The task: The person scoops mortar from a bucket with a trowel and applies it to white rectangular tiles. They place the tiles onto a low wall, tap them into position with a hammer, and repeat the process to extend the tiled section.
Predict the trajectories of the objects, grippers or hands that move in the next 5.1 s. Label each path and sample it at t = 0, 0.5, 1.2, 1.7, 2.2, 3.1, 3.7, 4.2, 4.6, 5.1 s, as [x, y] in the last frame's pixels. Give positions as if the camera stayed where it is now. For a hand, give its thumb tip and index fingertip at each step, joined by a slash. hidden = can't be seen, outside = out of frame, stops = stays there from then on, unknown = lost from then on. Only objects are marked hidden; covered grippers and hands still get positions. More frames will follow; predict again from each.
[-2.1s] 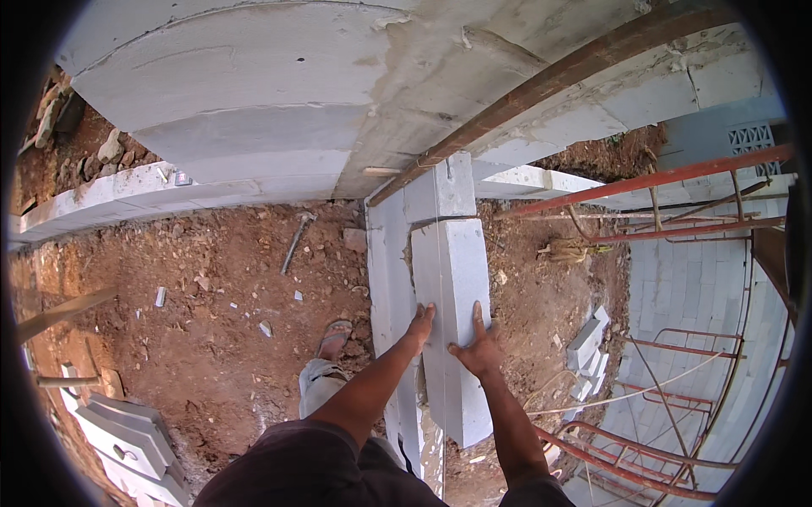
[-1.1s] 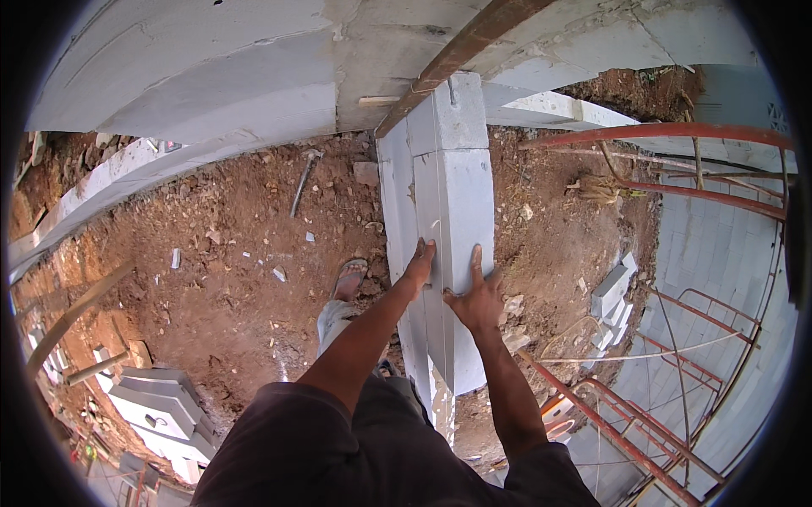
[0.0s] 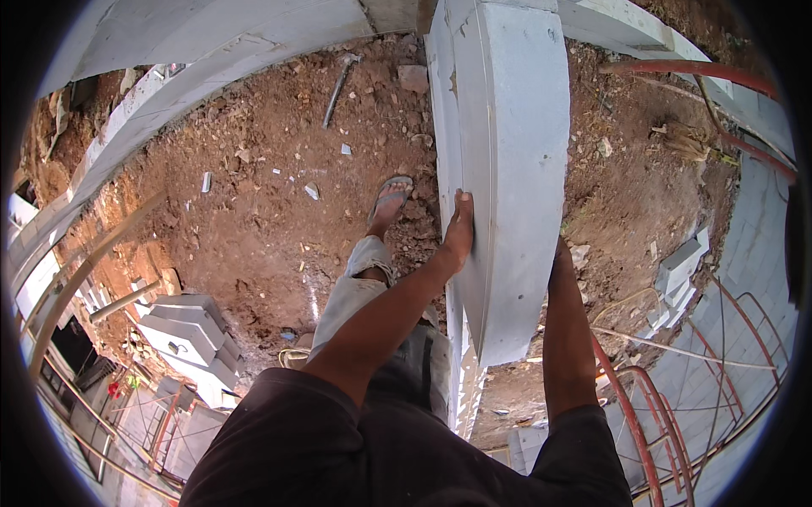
large white rectangular block: [518, 171] [502, 180] [506, 194] [514, 215] [489, 196] [488, 206] [488, 234] [454, 162] [490, 220] [479, 182]
left hand: [463, 194]/[468, 201] [439, 161]/[429, 163] [502, 149]/[464, 113] [510, 151]/[471, 65] [511, 151]/[521, 68] [507, 144]/[521, 64] unknown
right hand: [528, 214]/[516, 210] [566, 219]/[557, 199] [517, 252]/[534, 231] [500, 345]/[509, 333] [441, 301]/[467, 304] [454, 307]/[473, 308] [435, 314]/[453, 312] [420, 317]/[437, 307] [449, 313]/[468, 305] [461, 361]/[458, 350]

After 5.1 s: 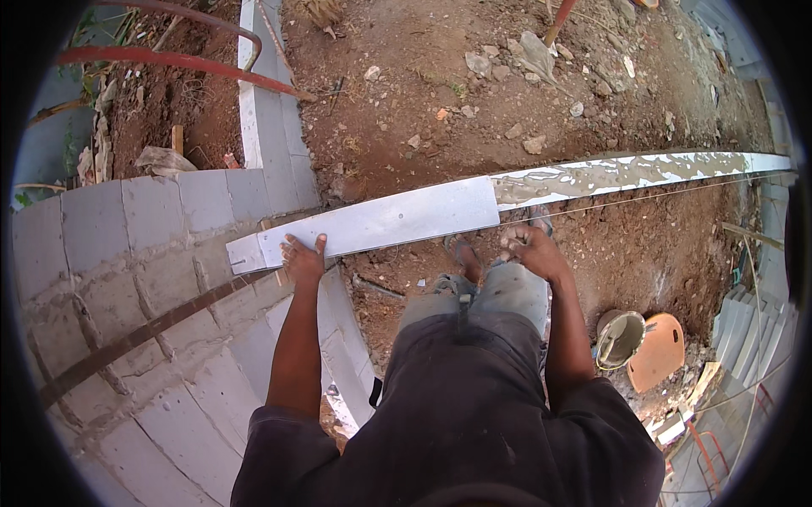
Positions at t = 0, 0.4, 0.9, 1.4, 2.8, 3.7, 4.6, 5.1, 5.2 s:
large white rectangular block: [383, 222] [361, 227] [369, 225] [367, 224] [372, 220] [385, 216] [360, 231] [394, 211] [396, 205]
left hand: [325, 235]/[287, 235] [283, 221]/[270, 222] [292, 227]/[279, 222] [289, 227]/[275, 223] [331, 207]/[302, 209] [332, 211]/[304, 212] [329, 215]/[299, 215] [320, 215]/[294, 214] [321, 210]/[295, 210]
right hand: [508, 237]/[507, 235] [464, 171]/[479, 164] [472, 169]/[487, 170] [466, 169]/[474, 152] [555, 133]/[539, 151] [514, 147]/[490, 176] [380, 250]/[356, 214] [421, 257]/[403, 230] [482, 264]/[474, 237]

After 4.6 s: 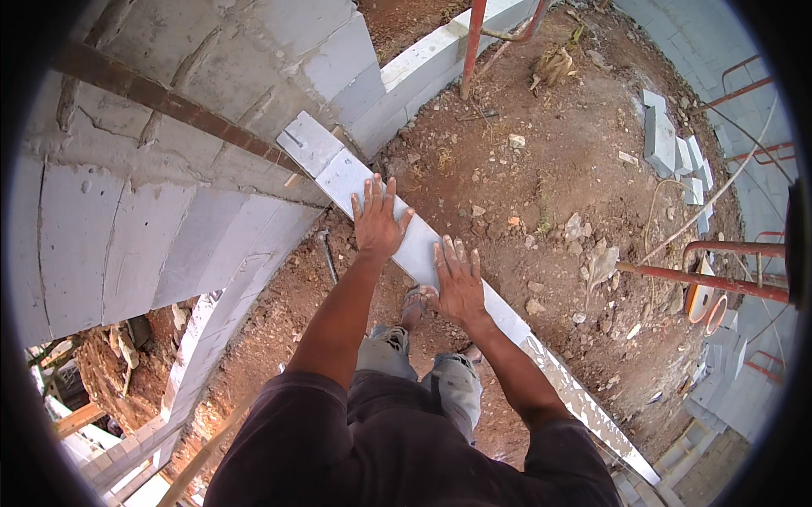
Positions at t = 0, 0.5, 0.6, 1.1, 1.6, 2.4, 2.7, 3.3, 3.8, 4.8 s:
large white rectangular block: [419, 251] [448, 263] [449, 260] [447, 298] stops
small white block offcut: hidden hidden hidden outside outside outside outside outside outside [403, 419]
left hand: [410, 209]/[390, 177] [400, 196]/[384, 167] [402, 190]/[385, 162] [475, 272]/[488, 261] [531, 409]/[532, 402] [480, 502]/[484, 494] outside/[413, 506] [467, 480]/[471, 474] [550, 462]/[554, 455] [509, 494]/[510, 489]
right hand: [421, 286]/[438, 243] [434, 317]/[444, 287] [458, 361]/[472, 339] [445, 457]/[439, 455] [458, 480]/[453, 475] [367, 472]/[368, 467] [364, 498]/[363, 490] outside/[394, 506] outside [422, 417]/[418, 407]

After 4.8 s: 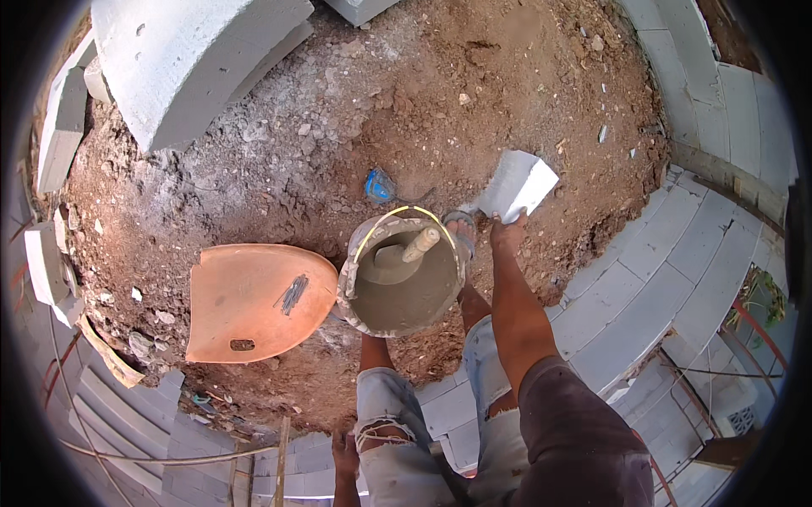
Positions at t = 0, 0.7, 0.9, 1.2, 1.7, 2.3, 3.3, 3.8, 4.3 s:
large white rectangular block: [190, 53] [217, 16] [221, 23] [293, 140] [346, 297] [584, 311] [556, 327] [551, 330] [541, 335]
small white block offcut: [518, 186] [533, 180] stops
mortar bucket with yellow handle: [402, 274] [402, 274] [402, 274] [402, 274] [402, 274] [402, 274] [401, 275] [422, 255] [418, 228]
left hand: [348, 432]/[340, 420] [148, 87]/[183, 98] [157, 115]/[189, 122] [295, 304]/[293, 268] outside [658, 358]/[584, 346] [379, 323]/[341, 308] [394, 279]/[376, 277] [367, 256]/[350, 257]
right hand: [502, 215]/[532, 212] outside/[307, 0] [272, 21]/[302, 23] [420, 176]/[408, 124] [501, 447]/[494, 324] [642, 290]/[613, 284] [616, 312]/[599, 314] [591, 324]/[589, 310] [584, 337]/[581, 318]

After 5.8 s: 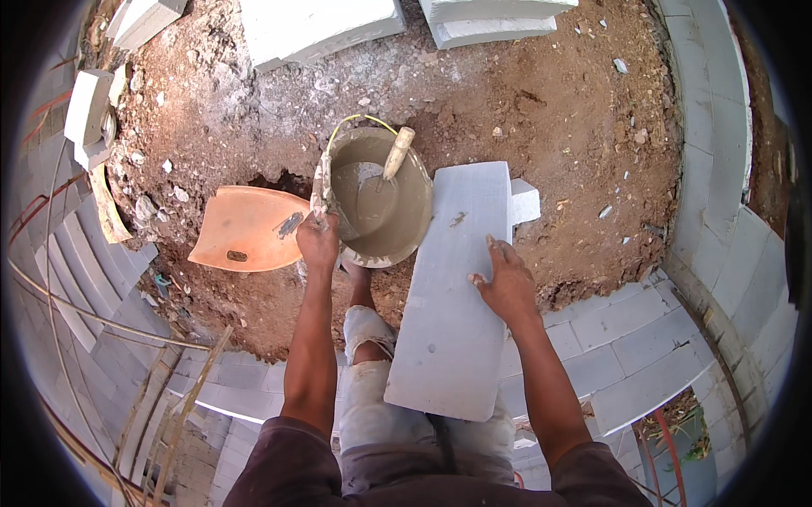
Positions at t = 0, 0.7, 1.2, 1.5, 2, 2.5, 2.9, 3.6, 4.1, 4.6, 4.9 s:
large white rectangular block: [454, 289] [450, 302] [450, 302] [452, 297] [491, 280] [523, 267] [527, 273] [518, 269] [520, 261] [519, 269] [527, 273]
mortar bucket with yellow handle: [372, 196] [360, 206] [359, 215] stops
trowel with wooden handle: [386, 175] [386, 175] [386, 208] [388, 225] [526, 413] [600, 386] [627, 359] [575, 410] [473, 407] [644, 382] [452, 346]
left hand: [333, 216]/[329, 218] [337, 212]/[333, 202] [333, 277]/[318, 262] [395, 341]/[423, 342] [412, 276]/[456, 283] [446, 247]/[480, 263] [444, 248]/[480, 264] [445, 239]/[477, 259] [445, 230]/[469, 251] [444, 240]/[463, 259] [453, 249]/[463, 257]
right hand: [471, 278]/[490, 238] [420, 179]/[410, 167] [434, 213]/[418, 193] [461, 248]/[438, 217] [618, 430]/[625, 410] [656, 384]/[653, 372] [638, 391]/[652, 366] [539, 437]/[571, 415] [460, 436]/[482, 414] [603, 396]/[627, 376] [458, 356]/[466, 335]

